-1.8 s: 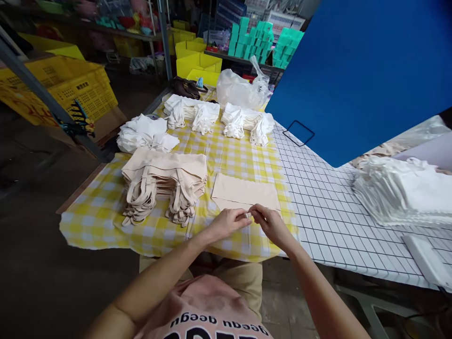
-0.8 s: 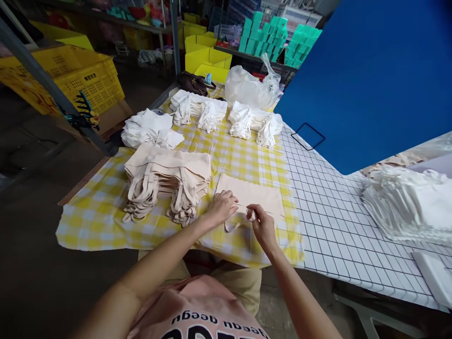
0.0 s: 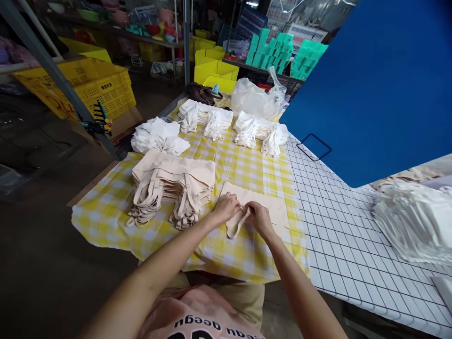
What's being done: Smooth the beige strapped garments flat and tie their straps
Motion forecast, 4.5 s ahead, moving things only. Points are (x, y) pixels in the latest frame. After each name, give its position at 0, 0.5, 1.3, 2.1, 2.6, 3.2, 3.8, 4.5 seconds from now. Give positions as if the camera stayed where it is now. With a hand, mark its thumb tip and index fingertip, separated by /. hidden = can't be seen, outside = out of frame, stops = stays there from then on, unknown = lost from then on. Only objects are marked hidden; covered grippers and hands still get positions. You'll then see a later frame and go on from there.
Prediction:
beige strapped camisole: (253, 202) (255, 200) (255, 201) (254, 211) (254, 211) (254, 209) (254, 210) (251, 233)
left hand: (240, 208)/(240, 209) (240, 207)/(239, 209) (241, 207)/(238, 209) (232, 208)/(239, 211) (234, 213)/(236, 216) (231, 225)/(233, 215) (231, 193)/(230, 191) unknown
right hand: (250, 213)/(244, 211) (247, 207)/(243, 205) (247, 209)/(241, 207) (245, 239)/(239, 239) (245, 251)/(240, 246) (284, 211)/(282, 208) (281, 208)/(283, 209) (291, 254)/(284, 252)

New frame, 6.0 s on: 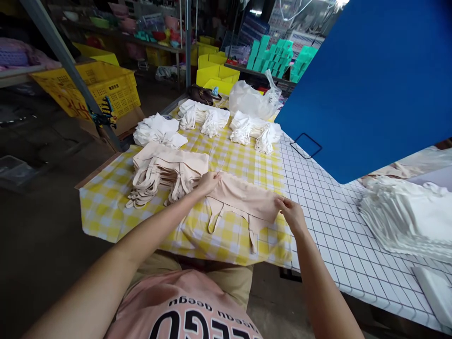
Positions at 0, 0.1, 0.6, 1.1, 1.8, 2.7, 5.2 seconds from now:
beige strapped camisole: (244, 200) (245, 199) (213, 181) (176, 161) (177, 162) (178, 159) (174, 160)
left hand: (220, 178)/(217, 184) (220, 177)/(216, 183) (149, 151)/(157, 160) (147, 136)/(147, 141) (154, 146)/(151, 148) (174, 158)/(176, 150) (156, 156)/(148, 158)
right hand: (275, 201)/(273, 203) (279, 199)/(276, 202) (263, 183)/(259, 188) (206, 152)/(208, 161) (205, 157)/(207, 162) (189, 158)/(188, 154) (201, 164)/(203, 170)

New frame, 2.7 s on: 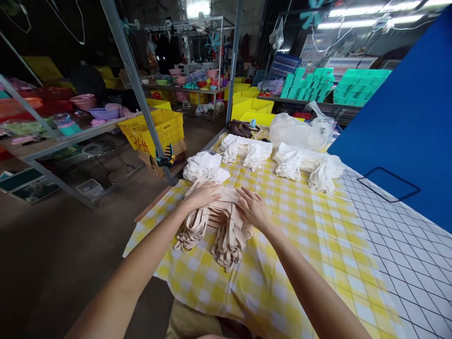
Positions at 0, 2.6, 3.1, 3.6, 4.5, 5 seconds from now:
left hand: (222, 198)/(222, 187) (202, 191)/(194, 192) unknown
right hand: (238, 199)/(235, 193) (247, 203)/(250, 210) unknown

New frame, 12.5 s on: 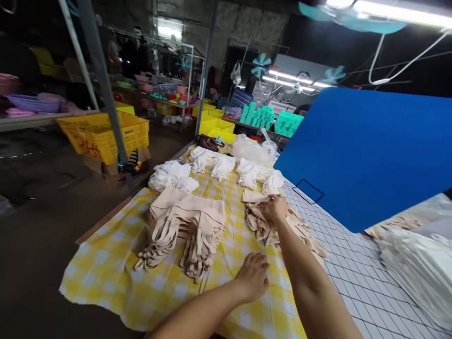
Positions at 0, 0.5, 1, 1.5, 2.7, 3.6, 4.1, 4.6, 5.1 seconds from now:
beige strapped camisole: (267, 203) (292, 234) (272, 265) (254, 273) (301, 287) (283, 279) (379, 315) outside (260, 284)
left hand: (269, 279)/(270, 266) (261, 256)/(263, 252) (226, 254)/(242, 256) (228, 252)/(232, 260) (276, 273)/(266, 267) (249, 238)/(235, 236) (293, 249)/(273, 244) (252, 261)/(245, 266) (231, 248)/(237, 234)
right hand: (272, 199)/(266, 197) (337, 217)/(334, 212) (322, 267)/(316, 254) (283, 271)/(274, 266) (341, 289)/(349, 284) (335, 296)/(343, 310) outside unknown

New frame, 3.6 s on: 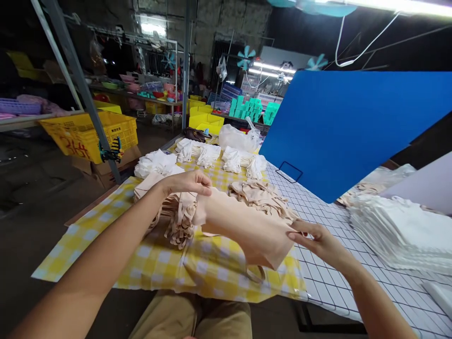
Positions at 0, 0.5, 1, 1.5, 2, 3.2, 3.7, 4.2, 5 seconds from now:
beige strapped camisole: (244, 226) (293, 222) (260, 264) (241, 249) (246, 251) (241, 242) stops
left hand: (213, 195)/(204, 197) (226, 180)/(216, 181) (218, 216)/(213, 221) (214, 222)/(220, 210) (234, 247)/(235, 232) (218, 220)/(217, 212) (228, 239)/(229, 223) (225, 236)/(223, 219) (255, 251)/(257, 234)
right hand: (286, 235)/(295, 247) (364, 225)/(358, 223) unknown

